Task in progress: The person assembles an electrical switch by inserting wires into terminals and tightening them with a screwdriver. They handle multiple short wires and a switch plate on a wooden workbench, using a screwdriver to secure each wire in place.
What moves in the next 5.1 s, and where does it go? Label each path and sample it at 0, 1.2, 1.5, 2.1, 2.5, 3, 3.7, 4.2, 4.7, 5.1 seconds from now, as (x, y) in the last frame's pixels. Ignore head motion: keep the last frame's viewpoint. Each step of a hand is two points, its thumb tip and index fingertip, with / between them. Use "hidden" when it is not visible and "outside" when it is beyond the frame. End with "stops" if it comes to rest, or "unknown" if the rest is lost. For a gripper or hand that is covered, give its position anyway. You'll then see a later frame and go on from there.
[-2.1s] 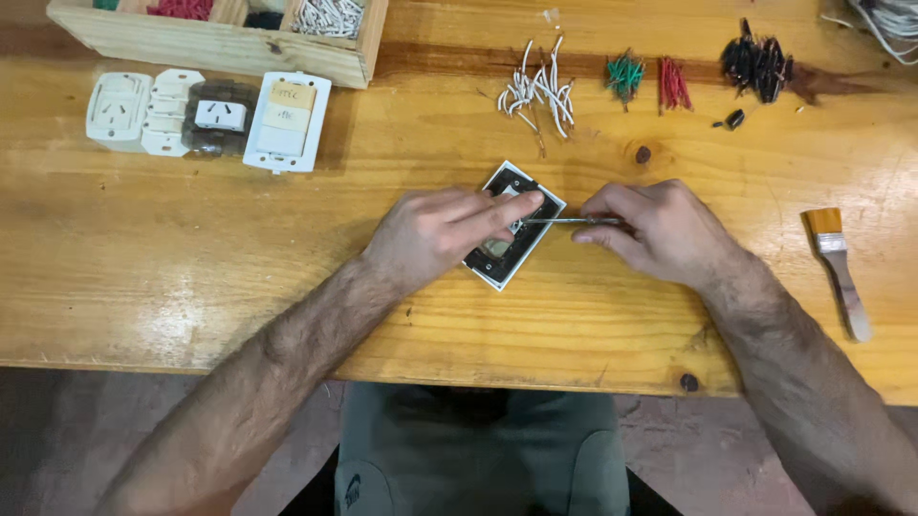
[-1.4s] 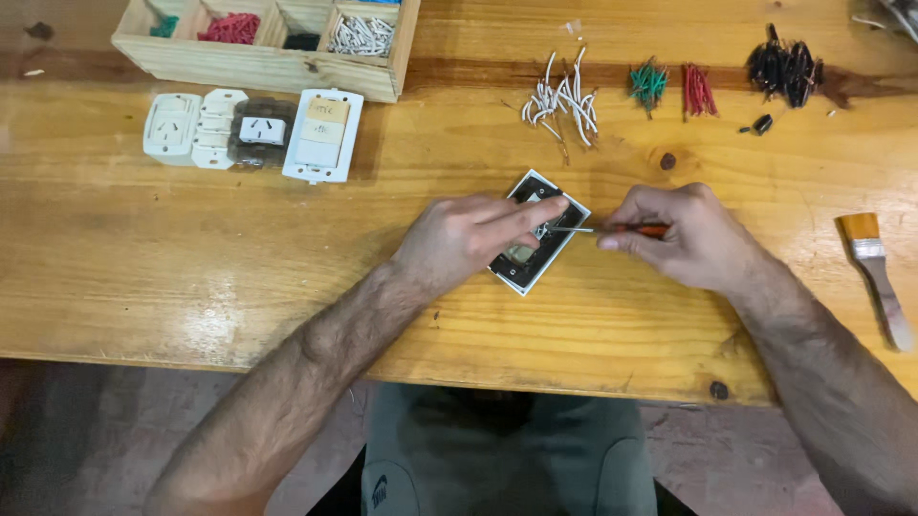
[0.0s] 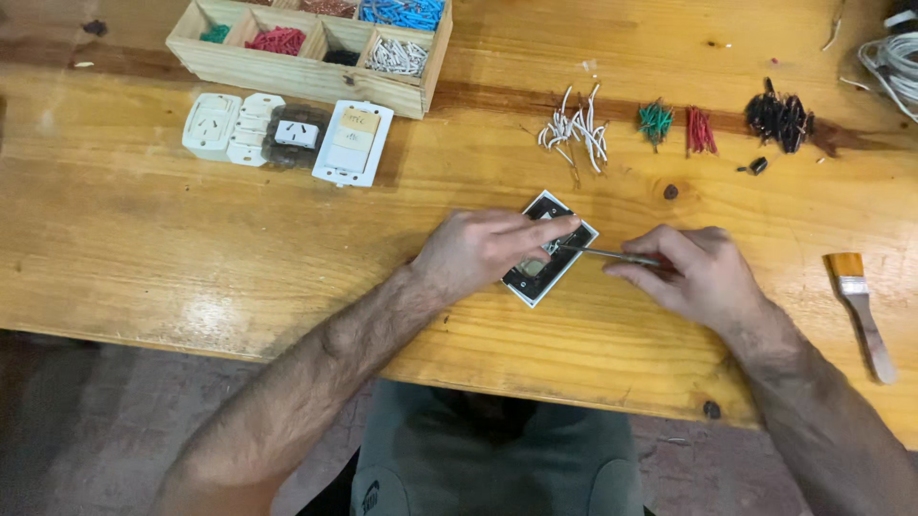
orange-handled screwdriver: (615, 255) (615, 257) (610, 258) (617, 261) (611, 263) (605, 262) (611, 264) (614, 266) (610, 262) (633, 214)
right hand: (612, 273)/(635, 253) (609, 270)/(616, 252) (601, 271)/(605, 262) (605, 268)/(614, 265) (604, 276)/(606, 271) (606, 276)/(617, 262) (607, 294)/(615, 249) (606, 284)/(611, 265) (612, 276)/(608, 266) (610, 248)/(609, 227)

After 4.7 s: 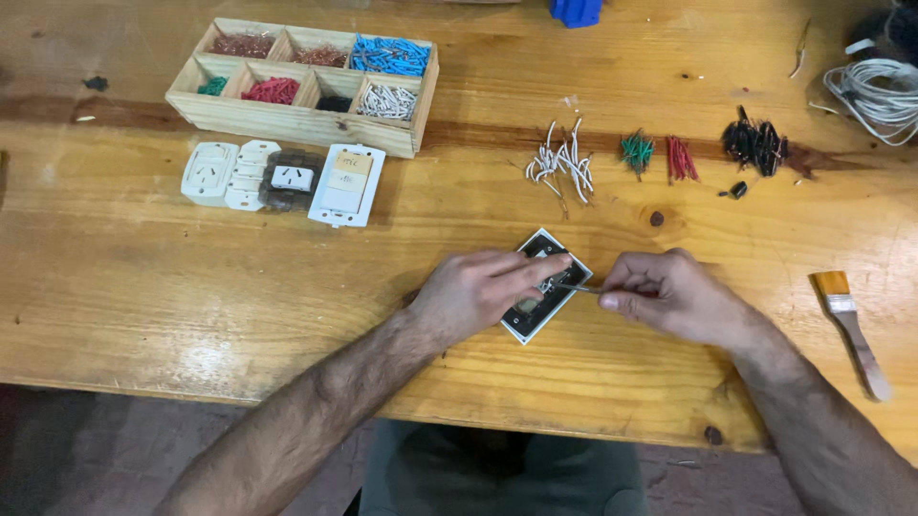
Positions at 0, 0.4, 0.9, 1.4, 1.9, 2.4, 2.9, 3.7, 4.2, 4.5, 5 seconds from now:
orange-handled screwdriver: (604, 291) (622, 243) (578, 242) (582, 244) (580, 250) (625, 277) (612, 276) (607, 279) (607, 279) (606, 276) (613, 268)
left hand: (542, 295)/(571, 261) (553, 289)/(572, 250) (553, 289)/(566, 233) (552, 290)/(561, 238) (550, 284)/(570, 259) (551, 285)/(574, 260) (553, 286)/(577, 263) (553, 286)/(576, 258) stops
right hand: (606, 305)/(602, 295) (603, 277)/(600, 256) (557, 280)/(554, 264) (559, 278)/(559, 265) (564, 279)/(563, 268) (629, 291)/(624, 277) (615, 309)/(616, 271) (613, 285)/(613, 287) (612, 283)/(618, 284) (608, 291)/(618, 284) (619, 280)/(622, 282)

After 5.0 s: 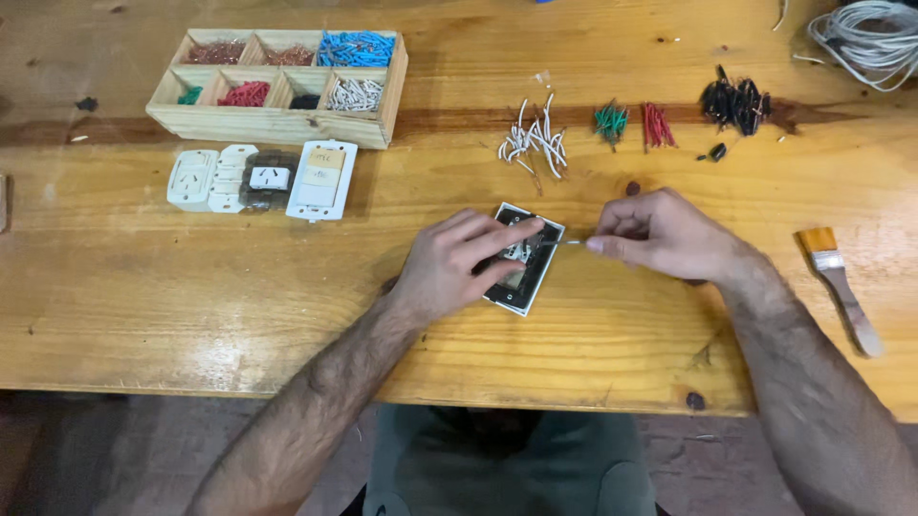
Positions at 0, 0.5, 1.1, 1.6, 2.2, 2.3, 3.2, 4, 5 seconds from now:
orange-handled screwdriver: (590, 242) (557, 213) (552, 218) (548, 224) (553, 224) (553, 224) (568, 214) stops
left hand: (526, 265)/(541, 227) (516, 265)/(520, 185) (520, 265)/(519, 197) (516, 265)/(517, 205) (514, 266)/(518, 214) (516, 266)/(518, 212) (504, 263)/(509, 214) (509, 269)/(513, 223) (511, 271)/(516, 220)
right hand: (596, 253)/(600, 255) (533, 248)/(534, 219) (532, 248)/(532, 236) (531, 252)/(531, 236) (532, 251)/(532, 237) (531, 250)/(531, 239) (570, 226)/(571, 204) (566, 235)/(565, 211) (535, 243)/(529, 239)

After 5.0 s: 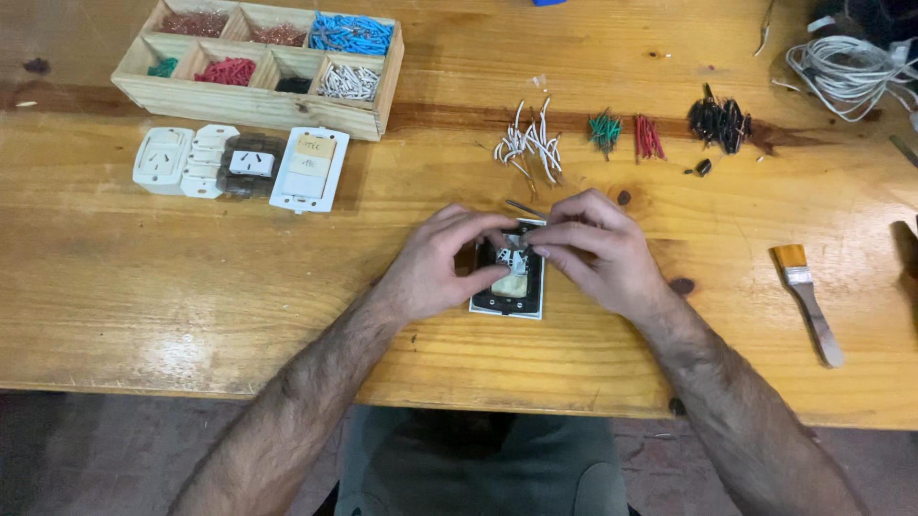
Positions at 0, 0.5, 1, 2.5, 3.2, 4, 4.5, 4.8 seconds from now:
short black wire: (525, 247) (528, 243) (533, 238) (523, 241) (598, 199) (710, 161) stops
left hand: (506, 273)/(515, 222) (509, 269)/(517, 221) (505, 271)/(516, 230) (501, 250)/(502, 249) (505, 251)/(505, 246) (508, 259)/(508, 254) (509, 255)/(502, 250) (505, 251)/(500, 249)
right hand: (533, 246)/(528, 242) (539, 243)/(535, 238) (546, 241)/(543, 230) (542, 238)/(543, 234) (606, 215)/(612, 215) (754, 157)/(765, 121) (758, 157)/(760, 126) (759, 150)/(756, 125)

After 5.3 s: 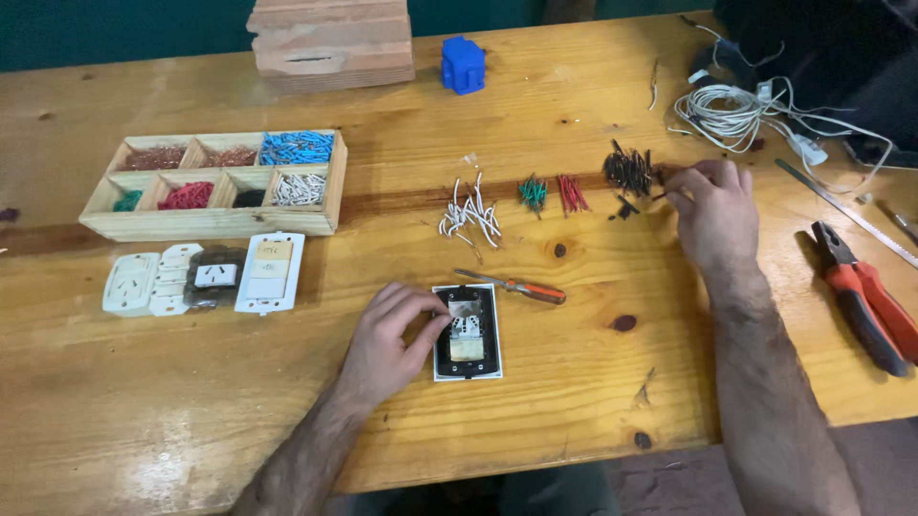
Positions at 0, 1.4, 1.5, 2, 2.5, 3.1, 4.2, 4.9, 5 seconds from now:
orange-handled screwdriver: (511, 284) (511, 284) (511, 284) (511, 284) (511, 284) (505, 280) (528, 306) (522, 314) (521, 314)
short black wire: (663, 196) (460, 305) (462, 304) (468, 298) (464, 303) (427, 278) hidden hidden hidden
left hand: (448, 318)/(447, 315) (455, 308)/(452, 304) (456, 313)/(455, 309) (452, 310)/(452, 309) (452, 315)/(451, 311) (429, 292)/(425, 289) (460, 352)/(457, 328) (454, 349)/(456, 326) (453, 349)/(456, 326)
right hand: (668, 202)/(670, 194) (468, 294)/(467, 293) (469, 300)/(470, 297) (482, 286)/(482, 286) (473, 298)/(472, 291) (499, 285)/(499, 256) (527, 315)/(521, 305) (521, 323)/(521, 312) (519, 317)/(522, 313)

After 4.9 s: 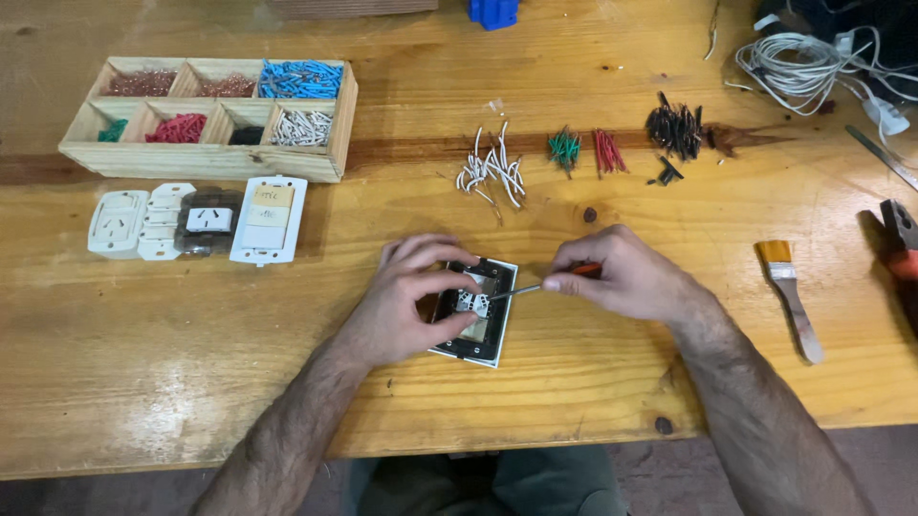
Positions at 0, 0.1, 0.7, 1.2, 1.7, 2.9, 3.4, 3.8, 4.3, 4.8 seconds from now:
orange-handled screwdriver: (546, 284) (545, 284) (548, 284) (547, 287) (545, 288) (564, 249) (558, 235) (567, 239) stops
short black wire: hidden hidden hidden hidden hidden (444, 246) (439, 249) (475, 261) (493, 279) (507, 289)
left hand: (471, 318)/(475, 293) (469, 318)/(475, 293) (477, 318)/(482, 293) (476, 318)/(481, 292) (477, 317)/(480, 293) (448, 274)/(458, 257) (433, 257)/(432, 249) (460, 260)/(464, 256) (481, 322)/(474, 274) (474, 317)/(472, 270)
right hand: (546, 295)/(547, 283) (545, 288)/(548, 283) (539, 302)/(550, 281) (539, 297)/(554, 294) (539, 301)/(550, 289) (559, 273)/(561, 254) (546, 251)/(549, 226) (486, 273)/(489, 257) (499, 278)/(498, 273) (506, 289)/(504, 288)

